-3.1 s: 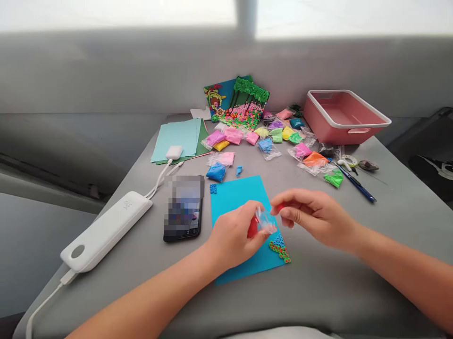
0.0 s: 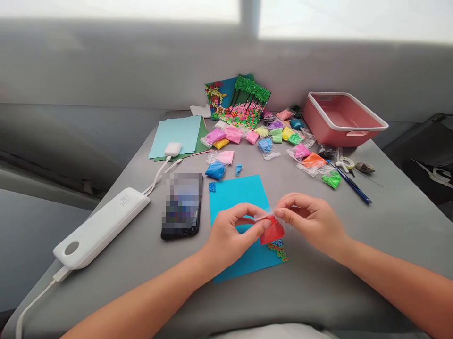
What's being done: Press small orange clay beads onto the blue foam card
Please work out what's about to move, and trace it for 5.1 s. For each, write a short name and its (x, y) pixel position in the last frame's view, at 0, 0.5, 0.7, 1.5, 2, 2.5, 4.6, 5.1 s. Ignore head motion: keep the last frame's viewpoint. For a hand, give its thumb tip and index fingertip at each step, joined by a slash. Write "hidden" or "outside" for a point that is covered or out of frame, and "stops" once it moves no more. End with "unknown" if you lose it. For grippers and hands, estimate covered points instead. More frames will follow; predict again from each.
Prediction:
bag of red clay: (272, 229) (268, 225) (274, 226) (270, 237) (276, 242) (304, 186) (303, 181) (303, 181)
blue foam card: (245, 224) (245, 224) (245, 224) (245, 224) (245, 224) (245, 226) (263, 228) (263, 228)
left hand: (270, 223)/(266, 221) (261, 210)/(257, 208) (258, 206)/(257, 212) (261, 218)/(262, 224) (264, 229)/(268, 234) (261, 221)/(261, 204) unknown
right hand: (275, 211)/(278, 219) (275, 216)/(281, 224) (279, 209)/(285, 218) (272, 219)/(275, 224) (272, 226)/(276, 235) (299, 170)/(300, 168) (279, 225)/(266, 196) (280, 225)/(266, 197)

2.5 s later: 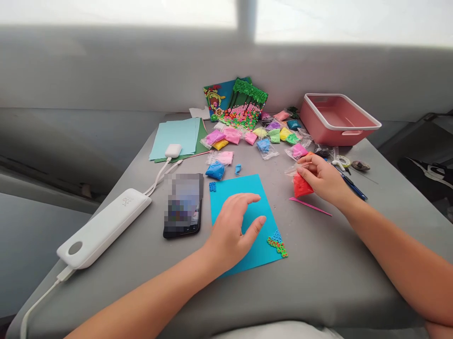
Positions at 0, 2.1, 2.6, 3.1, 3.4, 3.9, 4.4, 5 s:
bag of red clay: (302, 183) (300, 177) (300, 177) (300, 177) (300, 177) (300, 177) (300, 177) (292, 169)
blue foam card: (246, 222) (263, 224) (263, 225) (263, 225) (264, 225) (262, 225) (270, 229) (275, 219)
right hand: (297, 168)/(297, 165) (278, 220)/(265, 194) (279, 220)/(265, 194) (279, 220)/(265, 195) (284, 205)/(271, 189) (301, 192)/(290, 181) (314, 155)/(305, 150) (289, 182)/(289, 175)

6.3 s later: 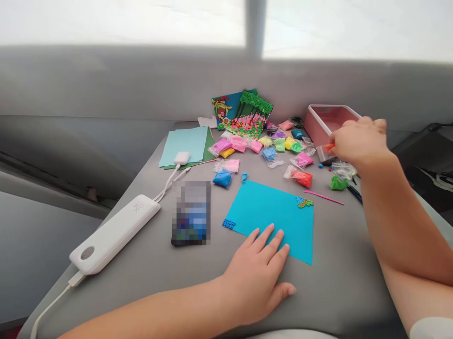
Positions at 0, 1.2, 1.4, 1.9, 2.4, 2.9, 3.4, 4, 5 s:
blue foam card: (272, 218) (261, 205) stops
bag of orange clay: (328, 150) (261, 227) (263, 230) (272, 203) (275, 222) (269, 219) (265, 218) (276, 224) (269, 236)
left hand: (297, 289)/(291, 250) (272, 225)/(272, 225) (271, 228)/(272, 231) (252, 209)/(249, 201) (280, 244)/(270, 254) (272, 241)/(274, 254) (270, 233)/(259, 252) (291, 255)/(293, 238) (265, 235)/(271, 226)
right hand: (320, 130)/(323, 127) (281, 220)/(277, 226) (280, 230)/(277, 237) (285, 211)/(287, 219) (275, 248)/(278, 255) (281, 242)/(287, 250) (278, 232)/(290, 248) (286, 237)/(300, 255) (281, 225)/(288, 237)

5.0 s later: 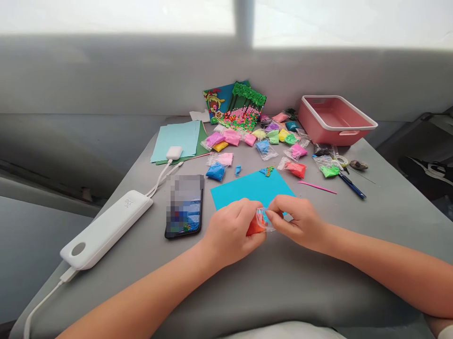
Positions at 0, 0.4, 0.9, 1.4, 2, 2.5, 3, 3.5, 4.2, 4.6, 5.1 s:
bag of orange clay: (258, 222) (259, 223) (256, 223) (245, 203) (245, 202) (246, 204) (249, 207) (249, 206) (249, 206) (247, 199) (248, 202)
left hand: (255, 223)/(261, 214) (258, 224)/(262, 211) (256, 218)/(262, 203) (257, 208)/(247, 196) (259, 205)/(245, 200) (263, 205)/(248, 198) (267, 212)/(250, 202) (266, 211)/(249, 203) (269, 210)/(253, 204) (254, 192)/(250, 196) (257, 197)/(244, 200)
right hand: (270, 212)/(278, 224) (262, 222)/(259, 222) (255, 220)/(256, 224) (264, 203)/(252, 198) (264, 206)/(253, 202) (265, 211)/(258, 213) (265, 217)/(257, 216) (273, 209)/(265, 209) (270, 211)/(263, 214) (282, 181)/(273, 167) (277, 183)/(267, 184)

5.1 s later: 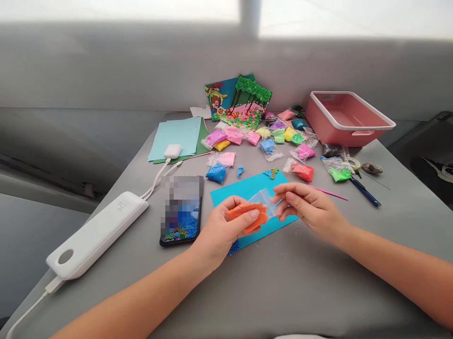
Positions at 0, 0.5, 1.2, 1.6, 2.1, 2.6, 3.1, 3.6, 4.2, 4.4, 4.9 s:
blue foam card: (258, 203) (258, 203) (258, 203) (258, 203) (258, 203) (260, 199) (271, 205) stops
bag of orange clay: (252, 215) (264, 230) (267, 231) (271, 238) (272, 238) (286, 146) stops
small piece of orange clay: hidden hidden hidden (292, 219) (311, 171) (325, 137) (310, 162) hidden hidden hidden hidden
left hand: (263, 210)/(247, 211) (277, 230)/(254, 222) (266, 216)/(256, 226) (270, 229)/(270, 236) (270, 231)/(272, 236) (272, 233)/(260, 202) (282, 239)/(271, 214) (296, 242)/(289, 227) (271, 229)/(269, 218) (267, 235)/(267, 223) (262, 219)/(263, 204)
right hand: (287, 194)/(274, 192) (278, 215)/(279, 222) (277, 218)/(278, 221) (274, 231)/(275, 233) (276, 235)/(276, 240) (306, 134)/(303, 136) (305, 167)/(298, 163) (295, 239)/(289, 228) (313, 191)/(311, 182) (300, 188)/(298, 177) (301, 178)/(301, 170)

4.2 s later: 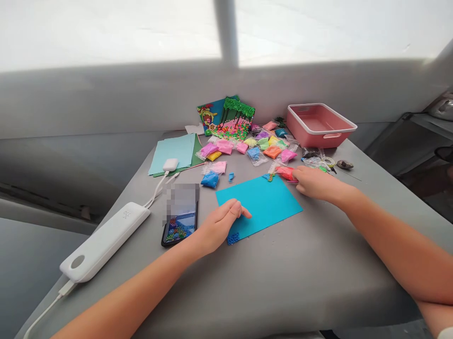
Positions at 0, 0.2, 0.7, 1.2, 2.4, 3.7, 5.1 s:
thin pink sculpting tool: hidden hidden hidden (284, 225) (297, 239) (295, 207) (287, 214)
left hand: (250, 214)/(251, 208) (247, 219)/(249, 212) (243, 207)/(244, 197) (254, 226)/(252, 228) (247, 236)/(245, 225) (235, 211)/(236, 212) (200, 192)/(190, 194)
right hand: (290, 186)/(289, 179) (277, 184)/(276, 175) (275, 174)/(276, 169) (249, 228)/(242, 226) (250, 233)/(239, 236) (251, 217)/(252, 222) (253, 222)/(257, 224)

